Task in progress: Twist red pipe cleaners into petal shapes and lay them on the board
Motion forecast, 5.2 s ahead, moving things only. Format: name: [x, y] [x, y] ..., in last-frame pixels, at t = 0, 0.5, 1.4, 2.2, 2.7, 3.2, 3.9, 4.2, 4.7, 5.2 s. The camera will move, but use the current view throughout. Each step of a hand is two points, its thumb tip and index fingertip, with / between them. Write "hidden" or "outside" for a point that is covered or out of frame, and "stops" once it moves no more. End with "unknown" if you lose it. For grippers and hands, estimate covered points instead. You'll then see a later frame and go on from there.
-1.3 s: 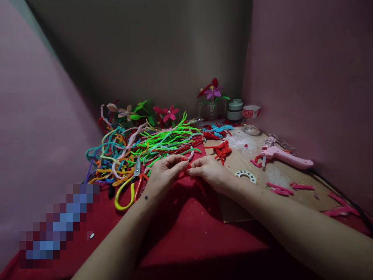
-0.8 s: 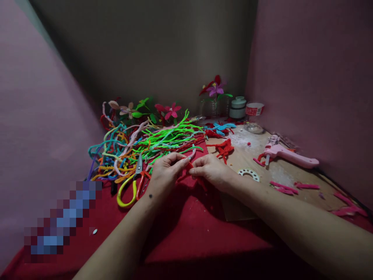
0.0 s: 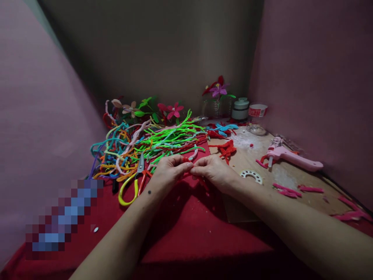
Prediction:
red pipe cleaner petal: [192, 168] [193, 164] [189, 165] [188, 166] [188, 165] [188, 167] [188, 166] [189, 162] [192, 158] [191, 158]
left hand: [194, 164]/[189, 170] [194, 162]/[191, 168] [187, 159]/[188, 157] [182, 155]/[178, 159] [184, 156]/[184, 158] [188, 160]/[183, 166] [171, 149]/[169, 151] [174, 151]/[174, 153] [177, 153]/[175, 158] [181, 152]/[182, 159]
right hand: [192, 172]/[194, 176] [194, 169]/[196, 176] [192, 169]/[197, 178] [192, 173]/[198, 178] [193, 173]/[198, 178] [193, 174]/[198, 180] [193, 173]/[199, 177] [193, 169]/[199, 173] [194, 163]/[202, 167] [193, 165]/[199, 170]

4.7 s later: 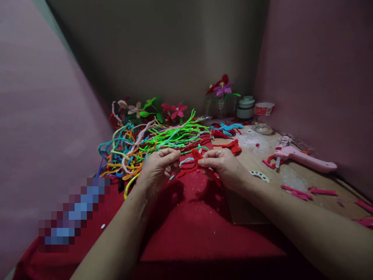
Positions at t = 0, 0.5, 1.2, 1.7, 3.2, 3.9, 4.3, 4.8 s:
red pipe cleaner petal: [196, 157] [195, 158] [193, 167] [192, 162] [192, 161] [197, 160] [201, 157] [207, 149]
left hand: [181, 152]/[180, 157] [185, 152]/[186, 158] [193, 158]/[192, 162] [193, 166]/[193, 166] [195, 166]/[196, 165] [201, 166]/[197, 166] [199, 166]/[195, 172] [205, 163]/[203, 168]
right hand: [198, 162]/[207, 167] [198, 165]/[204, 169] [195, 162]/[196, 172] [195, 168]/[195, 172] [194, 172]/[198, 176] [196, 169]/[202, 172] [197, 163]/[203, 170] [203, 153]/[204, 159]

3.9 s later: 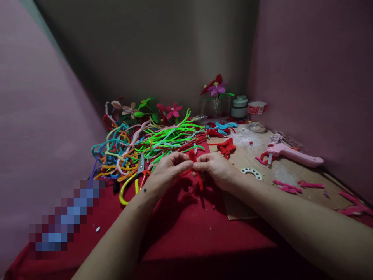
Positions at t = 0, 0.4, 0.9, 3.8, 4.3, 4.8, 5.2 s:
red pipe cleaner petal: [192, 159] [196, 156] [201, 148] [192, 165] [194, 159] [196, 159] [197, 166]
yellow and red handled scissors: [136, 180] [136, 180] [136, 180] hidden [123, 180] [154, 191] [172, 186]
right hand: [191, 167]/[197, 171] [192, 162]/[198, 168] [197, 152]/[199, 158] [192, 173]/[197, 173] [191, 166]/[198, 166] [197, 156]/[199, 157] [196, 163]/[199, 161]

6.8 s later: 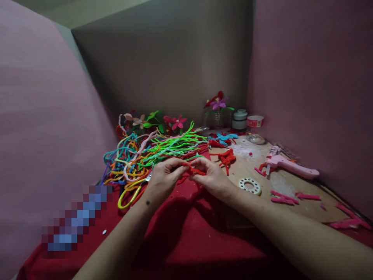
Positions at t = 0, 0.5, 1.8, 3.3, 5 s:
red pipe cleaner petal: [191, 169] [178, 158] [205, 155] [231, 152] [224, 155]
left hand: [190, 167]/[193, 168] [176, 153]/[178, 158] [205, 168]/[205, 166] [227, 153]/[222, 154] [171, 170]/[174, 172]
right hand: [190, 176]/[190, 169] [185, 220]/[178, 228] [197, 161]/[199, 162] [188, 209]/[182, 209] unknown

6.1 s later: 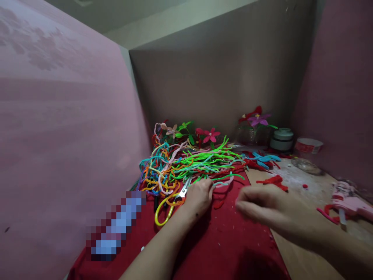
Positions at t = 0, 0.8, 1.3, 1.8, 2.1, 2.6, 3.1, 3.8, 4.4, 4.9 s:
pale blue pipe cleaner: [223, 183] [223, 190] [236, 174] [238, 176] [237, 179] [236, 177] [235, 175] [215, 193] stops
teal pipe cleaner: [154, 158] [154, 158] [154, 158] [154, 158] [154, 158] [154, 158] [154, 158] [154, 158] [160, 150] [159, 141]
left hand: [214, 188]/[213, 190] [216, 200]/[211, 205] [220, 181]/[218, 187] [229, 198]/[222, 206] [231, 204]/[223, 211] [220, 191]/[214, 201] [220, 190]/[219, 191] [212, 185]/[213, 181] [158, 159]/[155, 159] [157, 147]/[154, 147]
right hand: [237, 203]/[235, 211] [227, 185]/[220, 178] [236, 182]/[231, 173] [239, 171]/[235, 174] [240, 170]/[238, 172] [244, 168]/[244, 168] [240, 172]/[245, 172] [229, 184]/[228, 186] [221, 194]/[224, 199] [221, 196]/[223, 200]

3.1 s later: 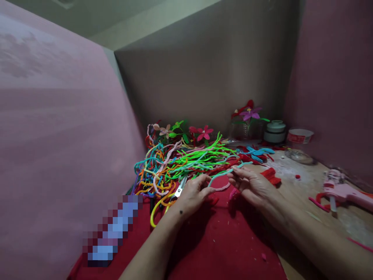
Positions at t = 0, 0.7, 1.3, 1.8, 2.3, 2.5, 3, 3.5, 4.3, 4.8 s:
pale blue pipe cleaner: [227, 171] [209, 191] stops
teal pipe cleaner: [149, 159] [149, 159] [154, 152] [153, 142] [147, 137] [147, 128] [126, 113] [138, 109] [133, 142] [135, 157]
left hand: [214, 188]/[213, 189] [206, 183]/[207, 179] [153, 160]/[150, 161] [151, 149]/[149, 149] [144, 134]/[144, 134] [143, 129]/[144, 128] [132, 110]/[136, 109] [136, 109]/[140, 108] [133, 145]/[133, 148] [133, 161]/[133, 162]
right hand: [233, 168]/[238, 168] [222, 181]/[221, 183] [215, 192]/[218, 196] [215, 193]/[217, 198] [216, 194]/[216, 199] [216, 194]/[216, 199] [216, 194]/[217, 199] stops

